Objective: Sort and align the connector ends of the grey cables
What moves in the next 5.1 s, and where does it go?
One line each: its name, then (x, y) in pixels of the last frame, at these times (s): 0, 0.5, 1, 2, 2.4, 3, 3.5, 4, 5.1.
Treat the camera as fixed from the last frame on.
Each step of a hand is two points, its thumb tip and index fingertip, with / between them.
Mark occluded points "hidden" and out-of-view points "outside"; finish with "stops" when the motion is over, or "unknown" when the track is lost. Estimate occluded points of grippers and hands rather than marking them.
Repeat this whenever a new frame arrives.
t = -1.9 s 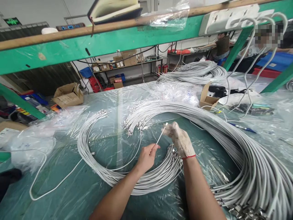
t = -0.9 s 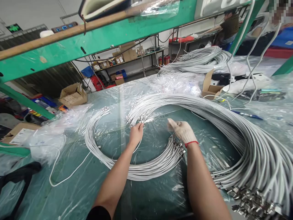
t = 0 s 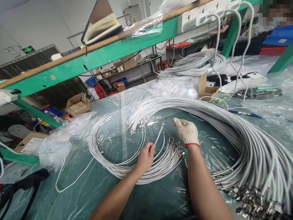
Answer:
grey cable: (156, 141) (157, 140) (157, 142) (156, 136) (154, 138) (148, 156) (158, 140) (154, 136) (156, 136)
left hand: (155, 146)/(156, 151) (155, 144)/(158, 150) (155, 145)/(158, 154) (152, 142)/(155, 150) (152, 142)/(154, 149) (156, 154)/(156, 155) (156, 145)/(158, 154) (153, 142)/(156, 147) (153, 141)/(158, 150)
right hand: (176, 120)/(174, 126) (165, 118)/(161, 123) (162, 121)/(161, 123) (168, 116)/(164, 121) (158, 124)/(158, 127) (165, 124)/(165, 129) (166, 120)/(163, 124) (164, 119)/(163, 123) (170, 117)/(163, 121)

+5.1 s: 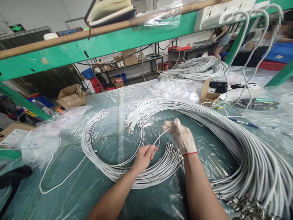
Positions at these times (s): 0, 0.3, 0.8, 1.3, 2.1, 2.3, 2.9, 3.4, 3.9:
grey cable: (157, 139) (154, 138) (158, 142) (156, 141) (139, 146) hidden hidden hidden hidden
grey cable: (156, 149) (156, 149) (156, 149) (156, 149) (156, 149) (156, 153) (162, 139) (161, 140) (158, 137)
left hand: (153, 144)/(157, 153) (152, 144)/(156, 150) (156, 148)/(160, 155) (154, 147)/(158, 154) (137, 135)/(135, 132) (154, 149)/(152, 147) (157, 142)/(160, 146) (158, 144)/(160, 151) (156, 141)/(160, 144)
right hand: (175, 120)/(166, 124) (165, 123)/(160, 127) (163, 126)/(161, 130) (170, 122)/(164, 127) (174, 121)/(172, 125) (173, 122)/(170, 126) (173, 121)/(168, 124) (168, 123)/(167, 131) (178, 118)/(167, 125)

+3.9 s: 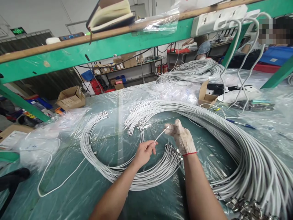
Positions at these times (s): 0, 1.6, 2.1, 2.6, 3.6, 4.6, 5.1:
grey cable: (157, 137) (147, 136) hidden hidden hidden hidden hidden
small bunch of grey cables: hidden hidden (157, 164) (160, 148) (153, 145) stops
left hand: (155, 142)/(159, 145) (148, 138)/(150, 139) (165, 166)/(163, 168) (163, 150)/(165, 151) (160, 146)/(157, 150) (157, 143)/(158, 148) (157, 143)/(158, 149)
right hand: (177, 120)/(166, 126) (166, 124)/(165, 130) (176, 123)/(173, 127) (174, 123)/(171, 126) (172, 123)/(165, 128) (174, 122)/(165, 125) (169, 123)/(164, 128)

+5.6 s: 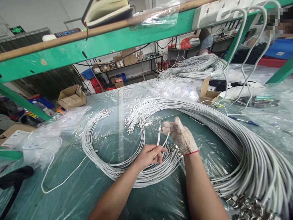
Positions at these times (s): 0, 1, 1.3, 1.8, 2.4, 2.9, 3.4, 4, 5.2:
small bunch of grey cables: (160, 145) (160, 143) (158, 144) (158, 144) (156, 141) (154, 139) (157, 141) (153, 141) (159, 143)
left hand: (163, 146)/(167, 155) (161, 143)/(167, 155) (158, 140)/(164, 147) (160, 143)/(165, 152) (157, 141)/(162, 146) (156, 141)/(160, 146) (159, 144)/(162, 150) (155, 142)/(159, 149) (160, 145)/(162, 154)
right hand: (175, 119)/(164, 125) (162, 127)/(159, 128) (159, 130)/(156, 130) (158, 128)/(158, 132) (157, 131)/(155, 131) (157, 130)/(157, 134) (164, 127)/(164, 128) (155, 133)/(155, 136) unknown

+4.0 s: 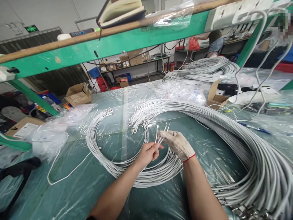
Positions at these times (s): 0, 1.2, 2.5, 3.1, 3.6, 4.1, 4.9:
small bunch of grey cables: (157, 142) (164, 144) (161, 144) (142, 141) hidden hidden hidden
small bunch of grey cables: hidden hidden hidden hidden (145, 170) (154, 156) (164, 143)
left hand: (160, 143)/(163, 150) (164, 146)/(166, 155) (163, 146)/(165, 157) (146, 135)/(142, 129) (155, 177)/(150, 176) (158, 167)/(157, 165) (169, 149)/(167, 152)

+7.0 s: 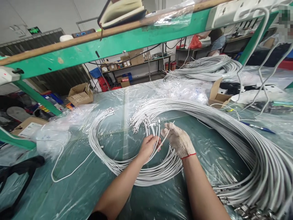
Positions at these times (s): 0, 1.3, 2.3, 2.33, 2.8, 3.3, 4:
small bunch of grey cables: (155, 139) (158, 139) (156, 139) (155, 139) (157, 137) (151, 145) (145, 142)
left hand: (159, 135)/(160, 141) (163, 140)/(163, 146) (161, 139)/(161, 146) (160, 138)/(161, 145) (162, 139)/(161, 148) (154, 147)/(155, 153) (150, 143)/(151, 148)
right hand: (170, 125)/(167, 127) (173, 125)/(173, 131) (167, 126)/(167, 127) (167, 126)/(166, 127) (162, 127)/(161, 129) (169, 124)/(168, 129) (151, 133)/(152, 134)

